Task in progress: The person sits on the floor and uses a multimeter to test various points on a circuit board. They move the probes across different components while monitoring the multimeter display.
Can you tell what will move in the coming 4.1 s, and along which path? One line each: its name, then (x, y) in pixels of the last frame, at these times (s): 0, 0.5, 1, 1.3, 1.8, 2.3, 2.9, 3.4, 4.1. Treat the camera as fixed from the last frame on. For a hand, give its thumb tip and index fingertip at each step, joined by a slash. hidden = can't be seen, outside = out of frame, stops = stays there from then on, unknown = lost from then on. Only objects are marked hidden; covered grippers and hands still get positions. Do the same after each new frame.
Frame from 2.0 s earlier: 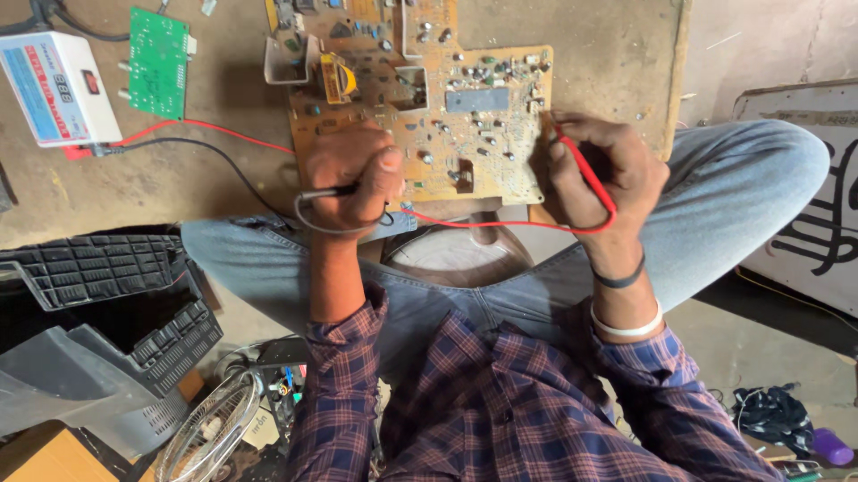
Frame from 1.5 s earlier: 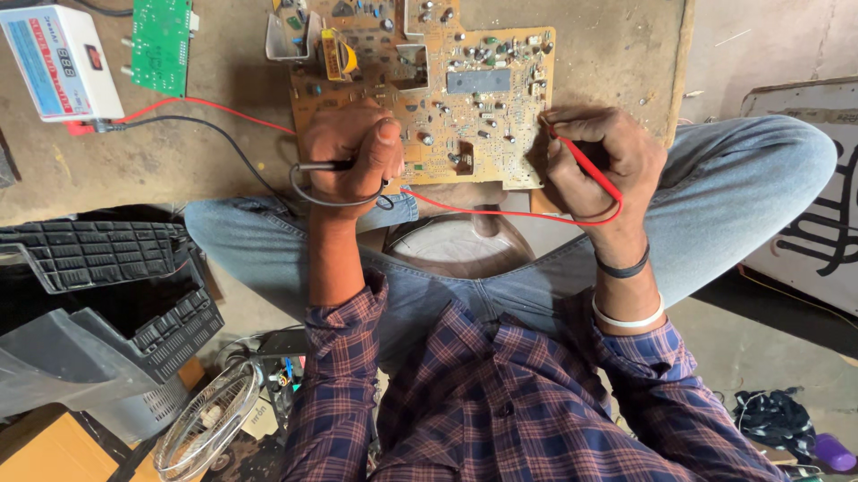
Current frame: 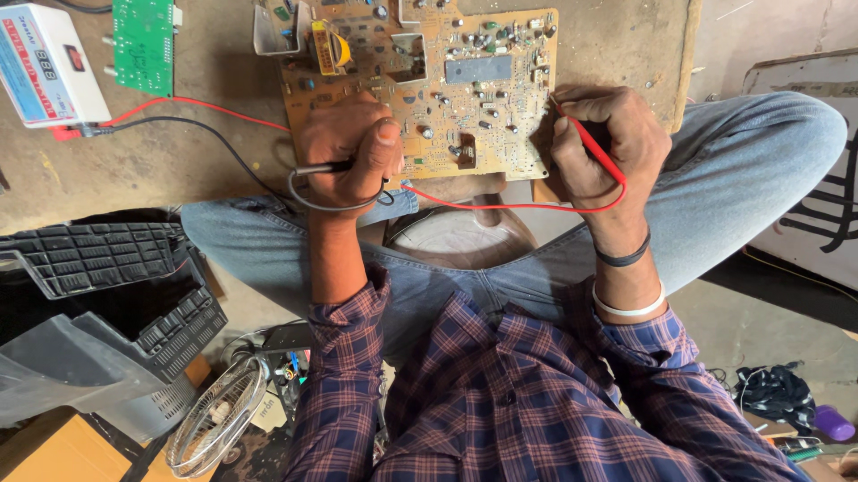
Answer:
red test probe with lead: (595, 149) (594, 152) (596, 151) (596, 153) (614, 141) (532, 213) (541, 182) (524, 182) (519, 176)
black test probe with lead: (330, 167) (330, 166) (328, 166) (331, 165) (330, 165) (331, 164) (330, 168) (307, 172) hidden
left hand: (393, 121)/(382, 161) (392, 123)/(382, 161) (393, 121)/(385, 160) (395, 121)/(391, 156) (394, 121)/(387, 161) (394, 121)/(389, 159) (392, 124)/(385, 163) (334, 164)/(339, 167) (361, 157)/(352, 151)
right hand: (566, 118)/(577, 115) (566, 119)/(578, 121) (563, 109)/(577, 113) (556, 117)/(567, 118) (636, 153)/(597, 91) (512, 216)/(524, 188) (519, 174)/(523, 163) (501, 187)/(508, 170) (500, 183)/(496, 165)

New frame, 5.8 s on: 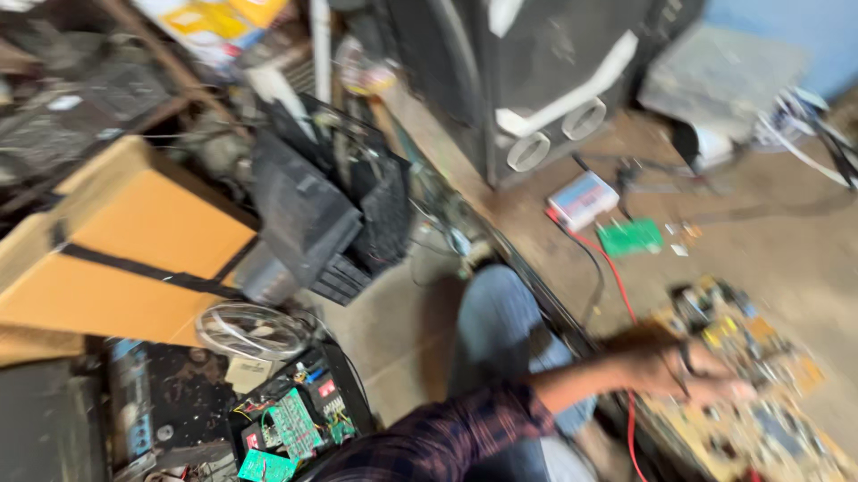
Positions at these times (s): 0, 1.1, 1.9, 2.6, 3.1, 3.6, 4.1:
red test probe with lead: hidden outside outside outside outside (766, 476) (755, 477)
black test probe with lead: (686, 359) (665, 384) (668, 381) (665, 382) (663, 382) (669, 380) (671, 379)
large tan circuit board: (731, 388) (731, 388) (731, 388) (731, 388) (731, 388) (745, 416) (742, 414)
left hand: (761, 398)/(723, 417) (731, 414)/(684, 423) (726, 400)/(686, 420) (727, 402)/(686, 421) (724, 403)/(684, 422) (731, 399)/(689, 421) (732, 397)/(687, 421)
right hand: (748, 452)/(761, 449) outside outside outside outside (723, 471)/(761, 451) outside/(754, 453)

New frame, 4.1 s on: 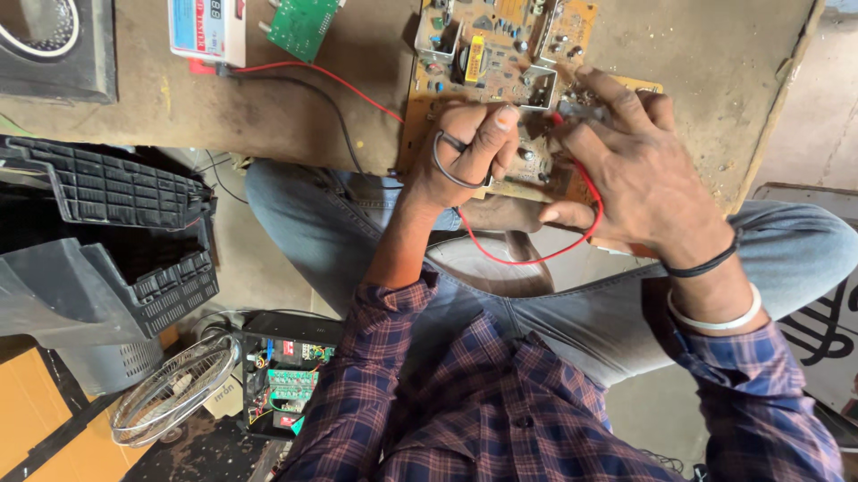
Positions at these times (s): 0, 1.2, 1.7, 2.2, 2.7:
red test probe with lead: (575, 158) (663, 221) (644, 210) (691, 219) (635, 242)
black test probe with lead: (454, 141) (445, 158) stops
left hand: (510, 113)/(497, 161) (504, 132)/(486, 173) stops
right hand: (538, 218)/(565, 130) (639, 191)/(644, 179) (616, 192)/(620, 177) (678, 196)/(685, 180) (614, 212)/(628, 209)

